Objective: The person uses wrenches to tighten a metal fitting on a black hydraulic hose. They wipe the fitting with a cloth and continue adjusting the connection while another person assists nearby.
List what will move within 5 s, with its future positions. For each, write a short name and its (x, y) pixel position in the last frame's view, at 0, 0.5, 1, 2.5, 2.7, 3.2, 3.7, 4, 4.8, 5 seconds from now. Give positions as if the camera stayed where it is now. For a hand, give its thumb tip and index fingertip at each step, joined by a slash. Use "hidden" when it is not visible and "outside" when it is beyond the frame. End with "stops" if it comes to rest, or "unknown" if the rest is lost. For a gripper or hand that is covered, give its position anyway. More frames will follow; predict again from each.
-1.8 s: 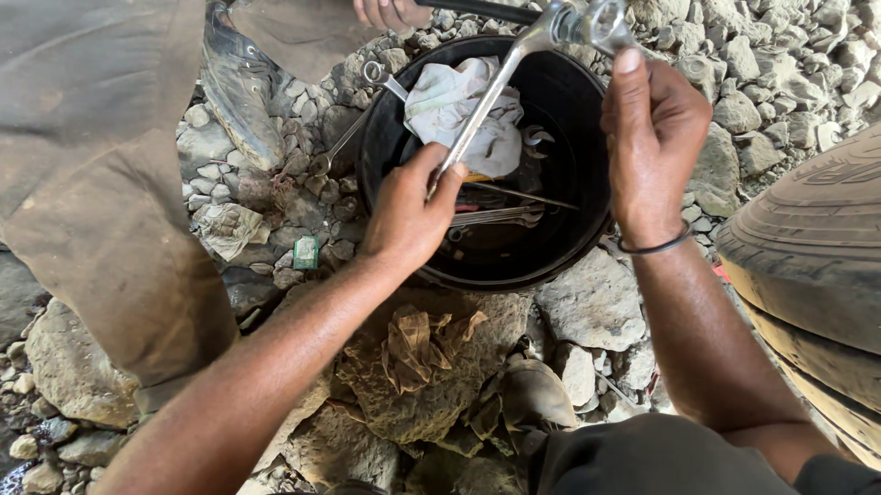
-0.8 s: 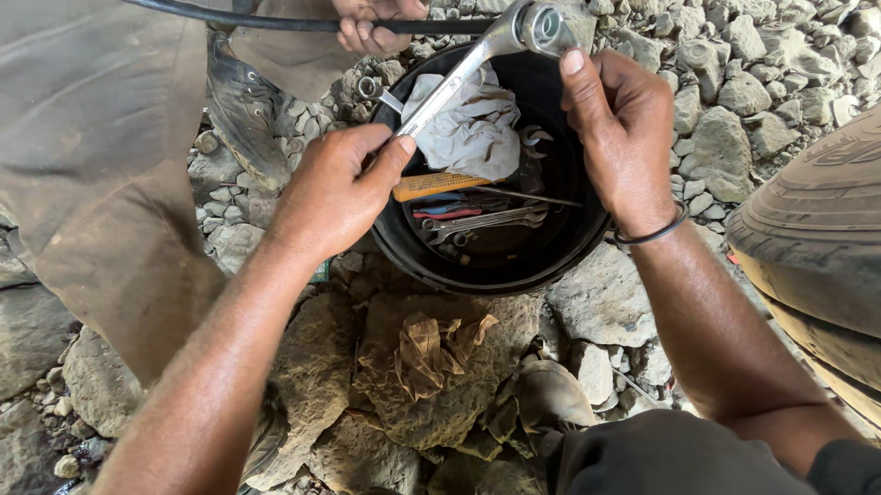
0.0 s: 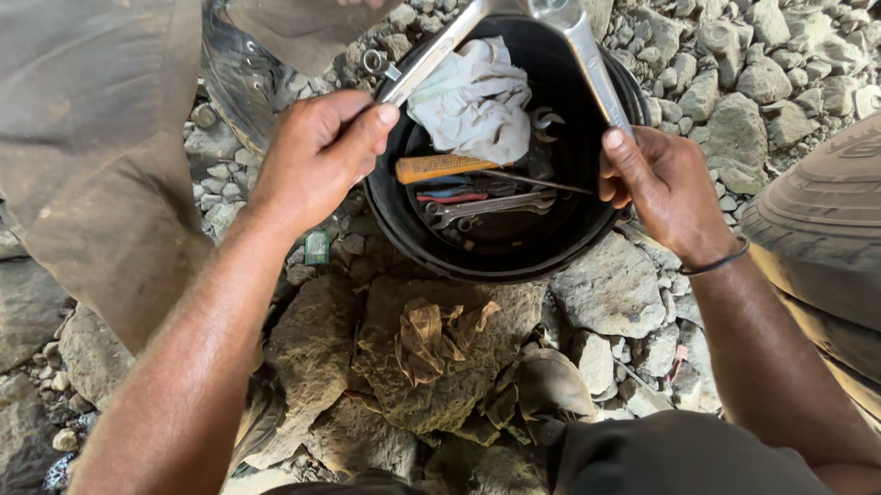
slim silver ring wrench: (421, 67) (391, 113) (313, 149) (458, 134) (471, 134) (474, 112) (475, 117) (479, 129) (425, 217) (425, 217)
large silver ring wrench: (603, 94) (639, 94) (599, 157) (656, 112) (648, 109) (590, 110) (626, 96) (621, 85) (503, 136) (541, 124)
left hand: (393, 116)/(376, 154) (405, 142)/(383, 149) (340, 154)/(338, 146) (438, 222)/(419, 252) (459, 223)/(442, 249) (485, 197)/(462, 230) (481, 187)/(467, 229) (495, 202)/(501, 218) (440, 44)/outside (490, 42)/(462, 54)
right hand: (613, 133)/(609, 177) (636, 111)/(651, 178) (584, 173)/(594, 220) (651, 161)/(646, 215) (642, 168)/(637, 224) (583, 182)/(569, 233) (636, 136)/(616, 195) (626, 118)/(598, 169) (512, 122)/(494, 165) (532, 120)/(529, 166)

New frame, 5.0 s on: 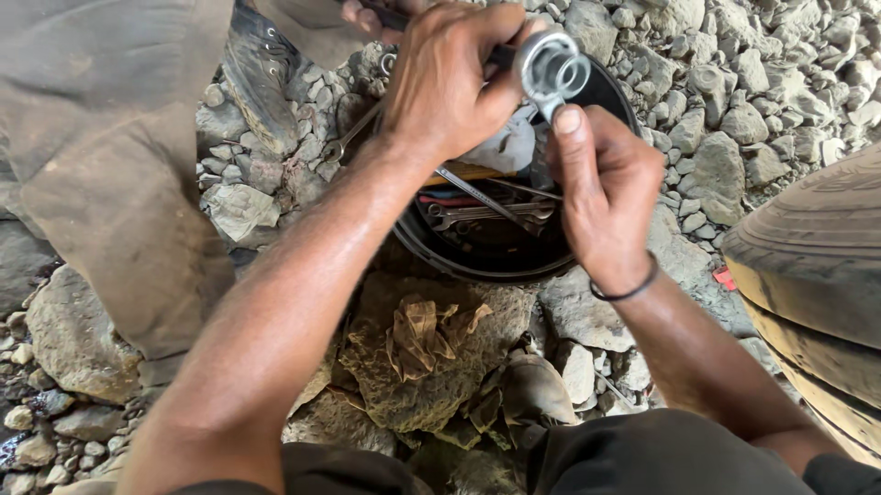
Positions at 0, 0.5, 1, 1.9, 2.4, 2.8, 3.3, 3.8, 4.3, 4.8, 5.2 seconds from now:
large silver ring wrench: (564, 131) (612, 177) (560, 181) (550, 240) (544, 275) (561, 184) (604, 177) (585, 194) (547, 188) (532, 203) (526, 208)
short black hose with metal fittings: (399, 19) (355, 36) (229, 101) (361, 233) (418, 289) (294, 144) outside outside outside outside outside
left hand: (535, 44)/(505, 52) (509, 35)/(494, 50) (418, 166)/(406, 166) unknown
right hand: (571, 119)/(554, 166) (624, 170)/(568, 225) (519, 150)/(511, 141) unknown

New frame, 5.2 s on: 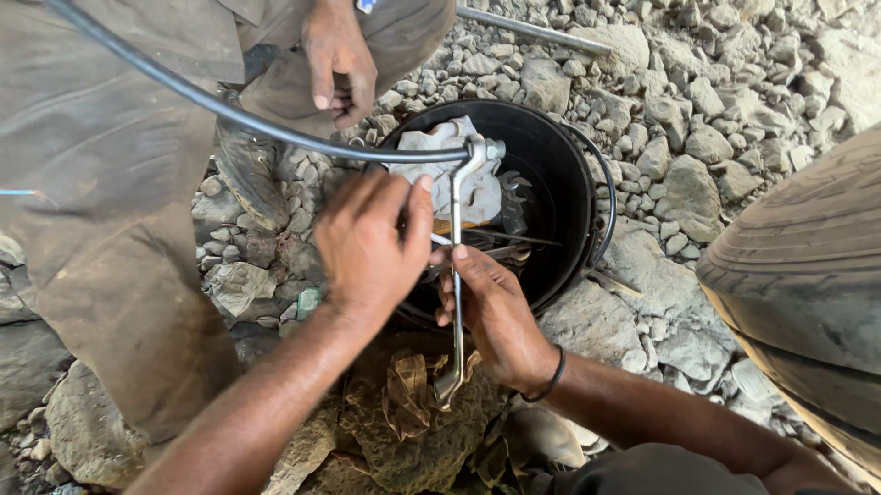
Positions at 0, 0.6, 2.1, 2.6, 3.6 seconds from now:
large silver ring wrench: (457, 264) (436, 291) (411, 295) (409, 299) (400, 293)
short black hose with metal fittings: (207, 100) (145, 62) (163, 90) (148, 83) (148, 89)
left hand: (426, 184)/(412, 196) (468, 180)/(467, 196) (447, 201)/(449, 198) (444, 202)/(447, 204) (429, 200)/(432, 214)
right hand: (465, 252)/(438, 265) (450, 269)/(427, 285) (428, 303)/(444, 286) (426, 304)/(441, 283) (436, 279)/(448, 283)

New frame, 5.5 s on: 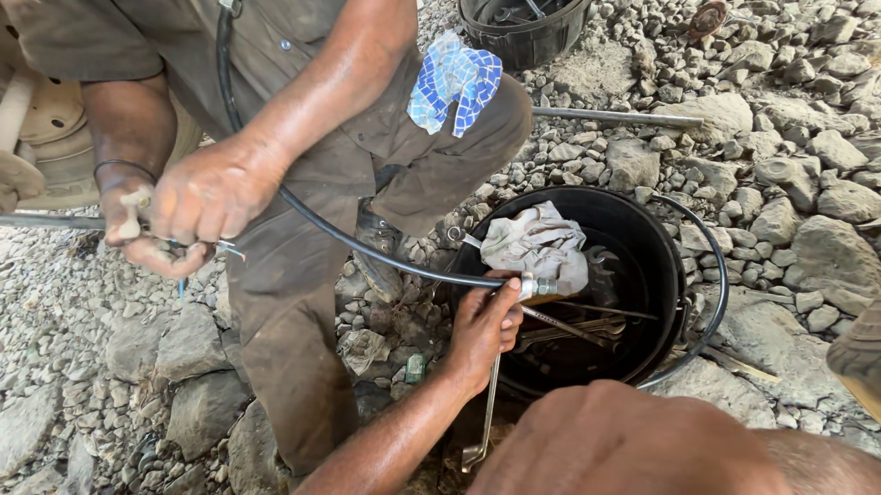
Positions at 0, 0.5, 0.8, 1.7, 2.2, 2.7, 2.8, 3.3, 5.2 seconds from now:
large silver ring wrench: (496, 371) (495, 370) (493, 375) (495, 360) (492, 327) (523, 331) (517, 323) (557, 325) hidden
short black hose with metal fittings: (314, 220) (319, 225) (335, 239) (356, 235) (298, 202) (309, 208) (324, 220) (304, 220) hidden
long dark hose with fitting and blue tie: (62, 221) (62, 221) (62, 221) (62, 221) (62, 221) (62, 221) (62, 221) (62, 221) (117, 259)
left hand: (517, 286)/(528, 288) (517, 284)/(524, 289) (515, 285)/(521, 287) (514, 267)/(508, 259) (488, 253)/(495, 258) (508, 247)/(513, 248) (504, 246)/(509, 248) (503, 249)/(510, 251) (101, 199)/(115, 213)
right hand: outside outside (617, 392)/(629, 433) (521, 277)/(515, 259) (520, 263)/(516, 242) (533, 262)/(523, 247) (527, 270)/(511, 274) (570, 266)/(550, 292) (195, 256)/(175, 231)

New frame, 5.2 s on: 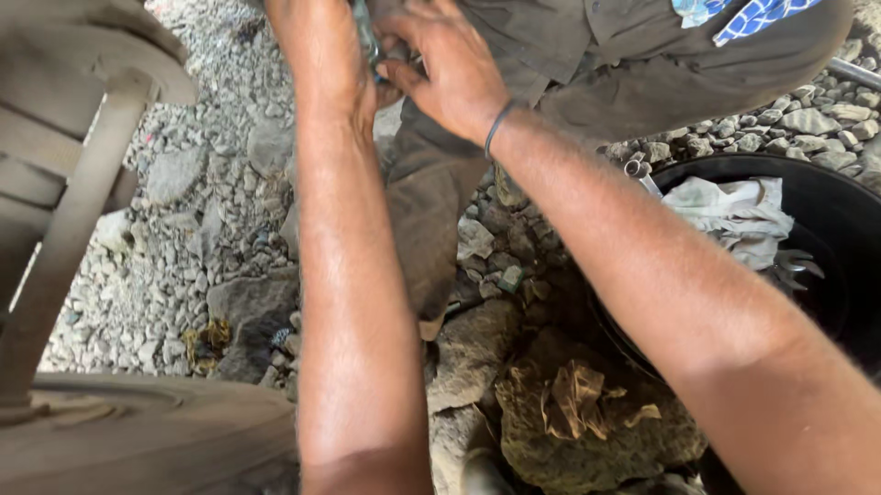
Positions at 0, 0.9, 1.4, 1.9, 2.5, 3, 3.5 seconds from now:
long dark hose with fitting and blue tie: (363, 30) outside outside (361, 14) stops
left hand: outside outside outside outside/(305, 5) outside outside outside
right hand: (385, 67)/(379, 27) (356, 71)/(370, 34) (361, 72)/(365, 22) (356, 61)/(378, 18) (363, 57)/(368, 10) (365, 61)/(364, 5) (353, 59)/(372, 11)

